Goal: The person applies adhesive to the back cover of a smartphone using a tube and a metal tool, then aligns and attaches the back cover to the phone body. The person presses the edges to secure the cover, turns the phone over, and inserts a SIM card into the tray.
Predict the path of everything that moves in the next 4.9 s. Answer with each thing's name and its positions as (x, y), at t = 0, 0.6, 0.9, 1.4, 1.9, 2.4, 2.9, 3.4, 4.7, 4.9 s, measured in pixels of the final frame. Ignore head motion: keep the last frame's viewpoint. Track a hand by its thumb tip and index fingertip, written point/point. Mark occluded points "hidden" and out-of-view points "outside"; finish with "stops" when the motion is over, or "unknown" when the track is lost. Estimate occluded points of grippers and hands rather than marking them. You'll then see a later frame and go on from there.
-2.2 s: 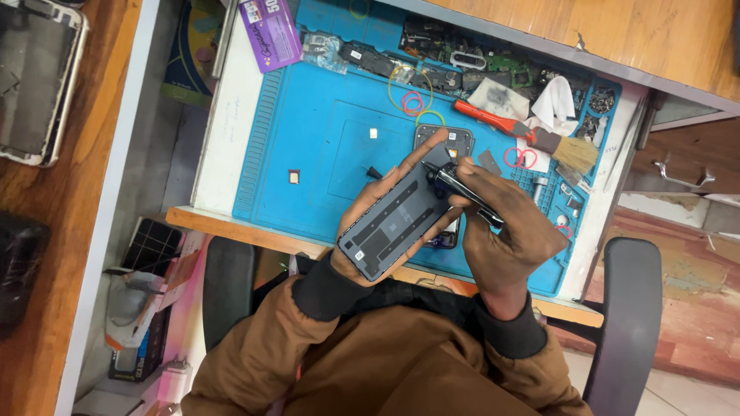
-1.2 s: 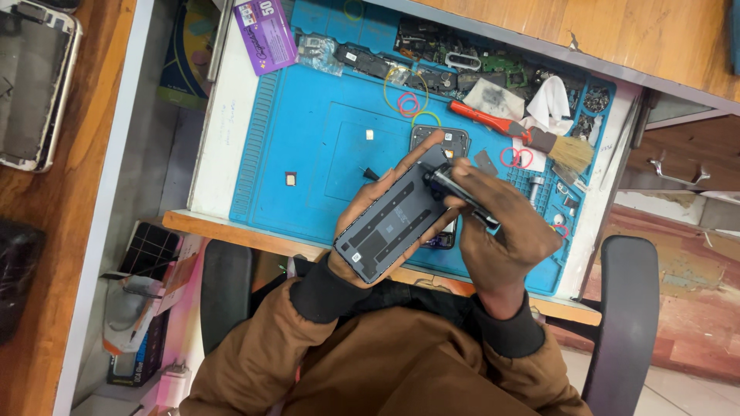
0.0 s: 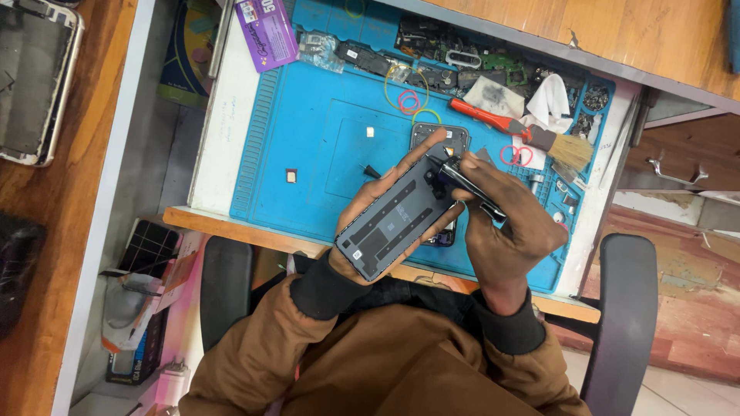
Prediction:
red and blue glue tube: (469, 190) (468, 191) (474, 187) (473, 188) (469, 193) (475, 189) (476, 189) (479, 188) (489, 188) (491, 186)
left hand: (385, 168)/(438, 138) (387, 171)/(437, 140) (390, 168)/(442, 137) (393, 167)/(447, 134) (384, 169)/(445, 134) (389, 167)/(444, 139) (392, 170)/(447, 137) (391, 168)/(444, 138) (399, 179)/(453, 137) (398, 181)/(449, 142)
right hand: (468, 181)/(473, 160) (470, 186)/(471, 162) (476, 180)/(478, 155) (475, 182)/(476, 158) (469, 185)/(469, 164) (477, 183)/(478, 159) (479, 183)/(479, 157) (482, 184)/(482, 157) (491, 182)/(496, 157) (490, 179)/(497, 158)

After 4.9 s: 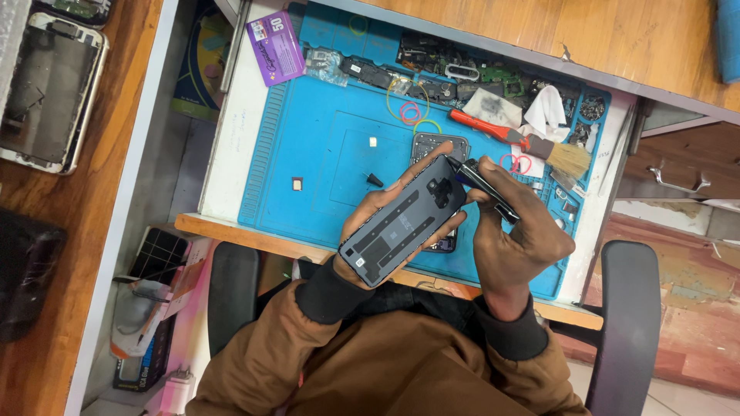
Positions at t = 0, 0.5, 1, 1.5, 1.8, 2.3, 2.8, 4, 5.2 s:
dark phone back cover: (404, 221) (402, 221) (402, 222) (404, 221) (404, 221) (402, 221) (349, 192) (214, 156) (285, 168)
red and blue glue tube: (486, 190) (482, 190) (482, 192) (490, 190) (494, 190) (515, 183) (465, 152) (294, 198) (361, 197)
small black glue cap: (375, 180) (375, 180) (375, 180) (375, 180) (375, 180) (375, 180) hidden (367, 169) (391, 187)
left hand: (396, 185)/(445, 148) (393, 185)/(446, 145) (392, 189)/(446, 147) (392, 187)/(444, 146) (391, 190)/(445, 145) (392, 190)/(448, 140) (377, 204)/(353, 120) (325, 215)/(301, 163) (376, 212)/(354, 183)
right hand: (485, 183)/(490, 162) (482, 182)/(487, 159) (482, 185)/(485, 161) (484, 182)/(495, 162) (482, 180)/(498, 162) (515, 184)/(522, 158) (499, 171)/(477, 129) (371, 179)/(376, 164) (390, 193)/(391, 172)

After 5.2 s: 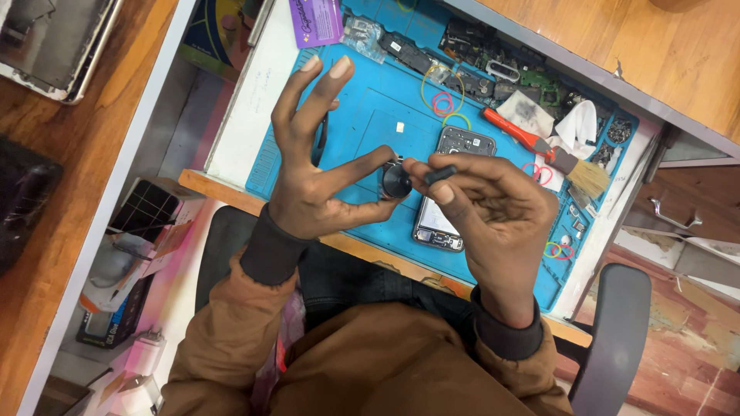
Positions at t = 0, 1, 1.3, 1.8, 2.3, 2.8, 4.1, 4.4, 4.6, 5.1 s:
dark phone back cover: (320, 136) (334, 135) (331, 137) (315, 122) (280, 130) (415, 187) (617, 212) (623, 210) (650, 215) (709, 228)
red and blue glue tube: (394, 180) (397, 179) (396, 178) (381, 179) (344, 172) hidden (343, 182) stops
small black glue cap: (441, 174) (430, 173) (419, 178) (384, 176) (346, 125) hidden (355, 133) stops
smartphone body: (451, 190) (451, 190) (451, 190) (451, 190) (451, 190) (451, 190) (471, 210) (477, 215) (476, 223) (496, 201)
left hand: (406, 198)/(390, 164) (413, 192)/(401, 161) (405, 192)/(393, 162) (400, 203)/(389, 154) (254, 114)/(232, 30) (399, 159)/(337, 62) (495, 155)/(479, 152) (508, 155)/(495, 144) (501, 186)/(490, 166) (500, 225)/(505, 145)
right hand: (438, 181)/(440, 158) (428, 180)/(433, 158) (418, 189)/(417, 165) (396, 195)/(387, 156) (352, 209)/(356, 206) (476, 181)/(410, 185) (671, 249)/(597, 191) (677, 249)/(607, 189) (698, 259)/(637, 190) outside/(676, 207)

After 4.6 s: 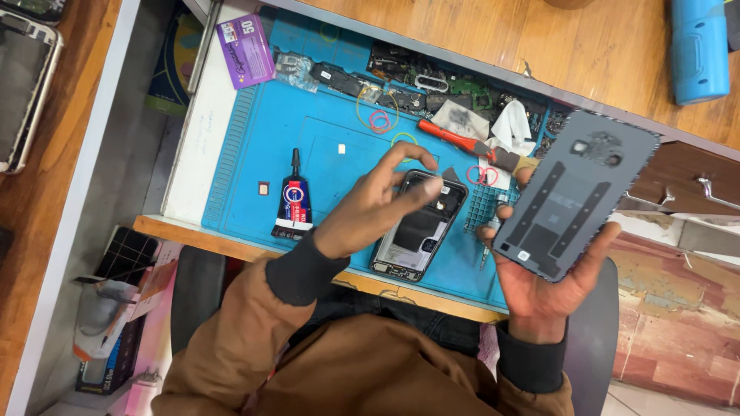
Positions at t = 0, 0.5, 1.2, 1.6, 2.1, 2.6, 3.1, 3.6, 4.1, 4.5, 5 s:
dark phone back cover: (575, 195) (627, 200) (370, 172) (368, 172) (435, 158) (489, 153) (495, 155) (499, 157) (540, 147) (547, 141) (551, 146)
smartphone body: (417, 226) (423, 203) (343, 168) (342, 170) (359, 169) (358, 172) (361, 176) (368, 180) (381, 188) (388, 196) (384, 195)
left hand: (430, 188)/(426, 169) (426, 226)/(426, 149) (297, 150)/(329, 95) (300, 151)/(336, 98) (293, 150)/(331, 95) (313, 151)/(332, 94) (360, 168)/(344, 101) (375, 172)/(354, 107) (387, 183)/(377, 120) (395, 192)/(387, 125) (390, 189)/(382, 123)
right hand: (624, 232)/(560, 173) (671, 250)/(596, 185) (357, 214)/(390, 154) (354, 215)/(390, 156) (430, 186)/(449, 140) (545, 165)/(461, 141) (548, 167)/(469, 139) (551, 169)/(474, 135) (582, 196)/(519, 134) (587, 190)/(531, 137) (591, 197)/(533, 144)

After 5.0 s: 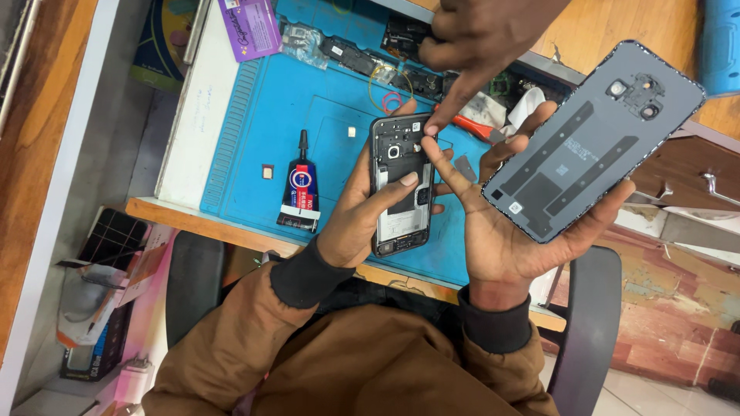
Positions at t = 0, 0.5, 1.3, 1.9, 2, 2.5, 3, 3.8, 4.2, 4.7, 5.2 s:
dark phone back cover: (592, 141) (576, 155) (575, 157) (533, 159) (504, 164) (396, 174) (392, 172) (390, 171) (387, 174) (383, 176) (396, 191)
smartphone body: (402, 185) (400, 183) (401, 184) (389, 175) (390, 173) (385, 169) (385, 171) (387, 171) (386, 174) (383, 176) (396, 191)
left hand: (414, 179)/(406, 106) (409, 178)/(406, 120) (415, 178)/(408, 105) (366, 149)/(387, 96) (354, 144)/(384, 95) (331, 137)/(374, 90) (338, 140)/(378, 92) (338, 143)/(382, 96) (337, 144)/(379, 92) (330, 141)/(365, 84) (354, 152)/(384, 99)
right hand: (630, 198)/(574, 139) (613, 205)/(559, 149) (615, 211)/(525, 146) (550, 202)/(521, 137) (503, 196)/(512, 147) (372, 211)/(425, 160) (370, 210)/(417, 160) (367, 208)/(413, 158) (365, 211)/(412, 162) (376, 215)/(417, 165) (403, 142)/(408, 119)

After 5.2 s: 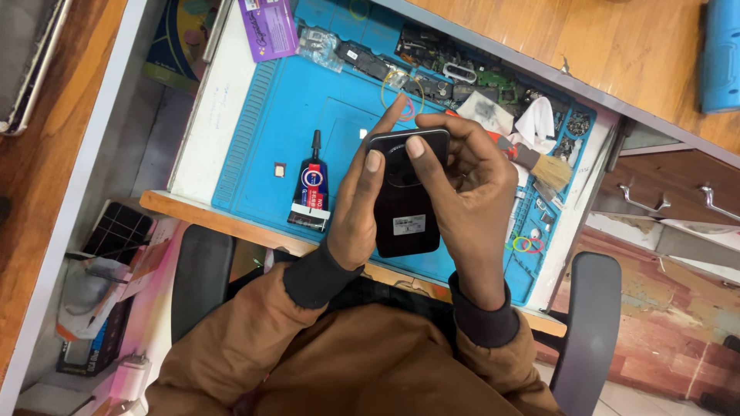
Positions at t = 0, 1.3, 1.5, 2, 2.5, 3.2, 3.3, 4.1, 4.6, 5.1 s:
dark phone back cover: (407, 193) (404, 202) (403, 203) (396, 201) (405, 205) (395, 213) (397, 213) (404, 197) (430, 199) (430, 194)
smartphone body: (407, 193) (404, 202) (403, 203) (396, 201) (405, 205) (395, 213) (397, 213) (404, 197) (432, 196) (430, 192)
left hand: (370, 154)/(398, 103) (378, 165)/(408, 136) (380, 169)/(407, 138) (365, 163)/(393, 143) (382, 180)/(406, 149) (383, 188)/(388, 165) (383, 188)/(387, 164) (393, 171)/(392, 149) (400, 175)/(393, 149) (386, 166)/(380, 142)
right hand: (416, 145)/(421, 124) (420, 152)/(421, 141) (413, 159)/(422, 147) (420, 159)/(407, 142) (422, 168)/(426, 154) (409, 186)/(414, 165) (425, 184)/(416, 169) (436, 186)/(439, 165) (443, 192)/(455, 171) (451, 189)/(460, 168)

